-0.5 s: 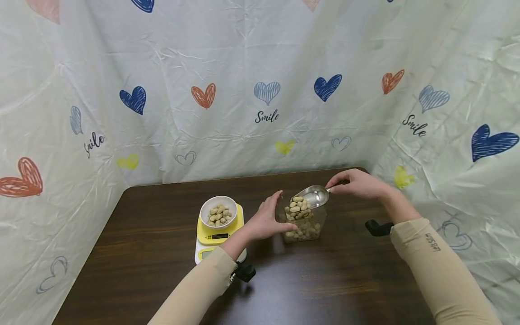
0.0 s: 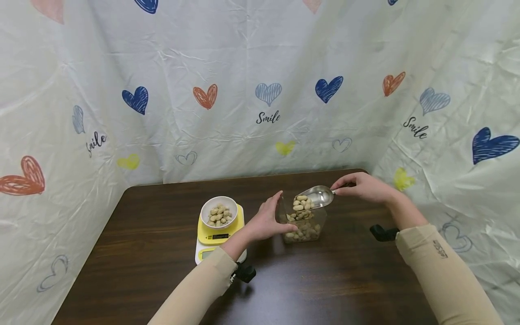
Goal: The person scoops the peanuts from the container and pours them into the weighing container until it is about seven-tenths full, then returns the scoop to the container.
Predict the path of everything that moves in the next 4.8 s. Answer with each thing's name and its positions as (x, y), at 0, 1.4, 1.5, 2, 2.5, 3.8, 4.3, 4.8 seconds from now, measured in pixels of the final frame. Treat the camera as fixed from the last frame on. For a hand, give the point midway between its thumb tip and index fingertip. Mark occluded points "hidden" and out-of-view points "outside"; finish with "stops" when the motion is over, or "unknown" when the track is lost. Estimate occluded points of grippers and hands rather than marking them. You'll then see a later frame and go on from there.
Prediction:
metal scoop: (317, 197) (284, 188) (279, 189) (259, 190) (245, 195) (242, 193) (251, 187) (282, 181)
scoopful of peanuts: (302, 203) (268, 193) (263, 193) (243, 195) (231, 199) hidden hidden hidden
left hand: (297, 208) (221, 205) (217, 207) (214, 211) (218, 213) stops
right hand: (341, 191) (310, 184) (304, 184) (282, 186) (268, 190) (265, 184) (276, 180) (309, 176)

